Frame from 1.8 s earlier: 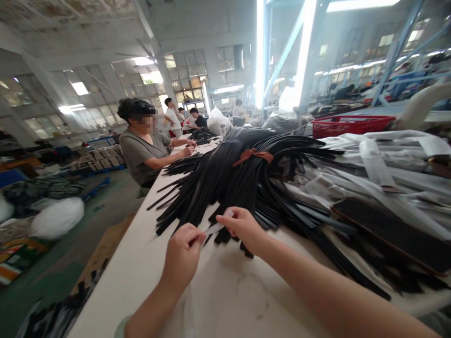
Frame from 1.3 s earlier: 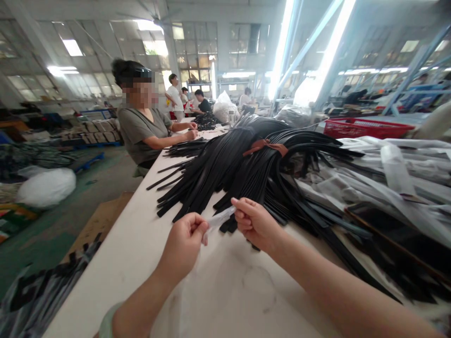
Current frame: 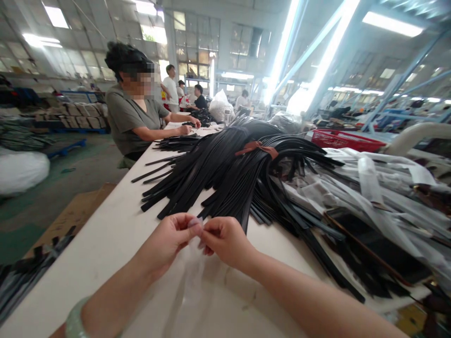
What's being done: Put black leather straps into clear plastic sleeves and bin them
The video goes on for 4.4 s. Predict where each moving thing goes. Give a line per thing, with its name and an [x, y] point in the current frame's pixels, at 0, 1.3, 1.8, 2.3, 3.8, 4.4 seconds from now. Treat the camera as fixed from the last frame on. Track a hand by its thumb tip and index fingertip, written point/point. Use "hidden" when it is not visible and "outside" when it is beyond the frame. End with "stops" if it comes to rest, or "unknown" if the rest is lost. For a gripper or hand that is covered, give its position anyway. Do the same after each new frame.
clear plastic sleeve: [193, 255] [184, 260] [182, 260] [184, 265] [172, 277] [167, 295]
black leather strap: hidden [241, 179] [242, 180] [231, 184] [210, 203] [205, 219]
left hand: [205, 226]/[200, 229] [206, 242]/[203, 226] [206, 240]/[203, 226] [204, 233]/[200, 211] [201, 222]/[194, 209] [204, 226]/[205, 248]
right hand: [194, 230]/[201, 245] [214, 212]/[216, 205] [218, 211]/[218, 203] [211, 213]/[201, 203] [202, 224]/[194, 207] [216, 216]/[199, 205]

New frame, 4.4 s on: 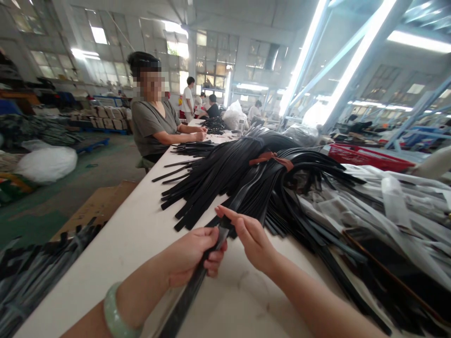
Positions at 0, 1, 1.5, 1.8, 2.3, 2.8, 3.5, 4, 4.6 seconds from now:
clear plastic sleeve: [192, 286] [183, 302] [233, 297] [201, 316] [183, 331] [202, 287] [189, 313] outside outside
black leather strap: [227, 221] [186, 211] [192, 212] [192, 213] [238, 239] [252, 220] [238, 242] [235, 243] [225, 245]
left hand: [225, 228]/[225, 248] [194, 195]/[192, 203] [195, 198]/[194, 205] [195, 202]/[198, 209] [234, 274]/[226, 291] [235, 238]/[240, 259] [230, 238]/[245, 262] [228, 234]/[246, 266] [227, 232]/[234, 264]
right hand: [238, 219]/[221, 207] outside unknown

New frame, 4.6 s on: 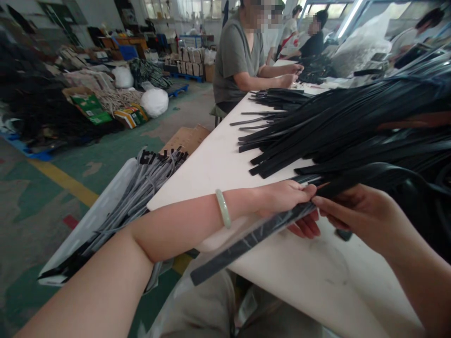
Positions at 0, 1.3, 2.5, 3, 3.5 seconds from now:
clear plastic sleeve: [247, 242] [295, 218] [281, 229] [37, 246] [115, 172]
black leather strap: [310, 199] [318, 203] [281, 229] [37, 246] [115, 172]
left hand: [316, 188]/[320, 219] [325, 190]/[325, 218] [340, 213]/[314, 214] [49, 252]/[40, 272] [144, 142]/[139, 143]
right hand: [314, 207]/[316, 202] [372, 163]/[333, 165] [350, 172]/[339, 189] [324, 199]/[320, 191] [323, 183]/[320, 184]

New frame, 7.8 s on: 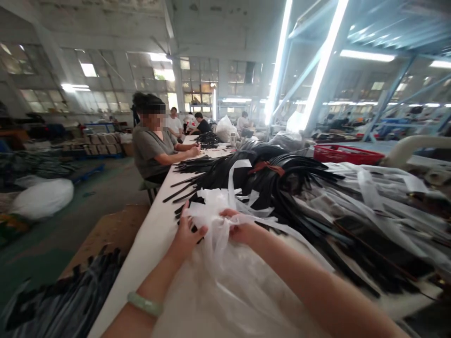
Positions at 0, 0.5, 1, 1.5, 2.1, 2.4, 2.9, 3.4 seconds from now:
bunch of clear plastic sleeves: [220, 225] [232, 214] [236, 212] [236, 220] [227, 226] [230, 226] [230, 225] [228, 232]
left hand: [205, 222]/[189, 202] [239, 268]/[236, 229] [197, 237]/[198, 233] [177, 239]/[187, 233] [176, 235]/[170, 214] [179, 232]/[182, 212] [184, 223]/[189, 225] [180, 211]/[175, 208]
right hand: [222, 213]/[227, 217] [245, 203]/[246, 192] unknown

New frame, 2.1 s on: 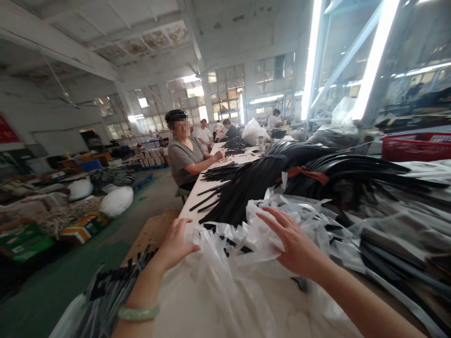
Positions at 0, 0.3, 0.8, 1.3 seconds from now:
left hand: [196, 246]/[191, 223] [199, 243]/[203, 222] [202, 236]/[207, 237] [197, 223]/[195, 219]
right hand: [278, 244]/[257, 215] [278, 241]/[262, 213] [259, 270]/[253, 235] [269, 263]/[255, 223]

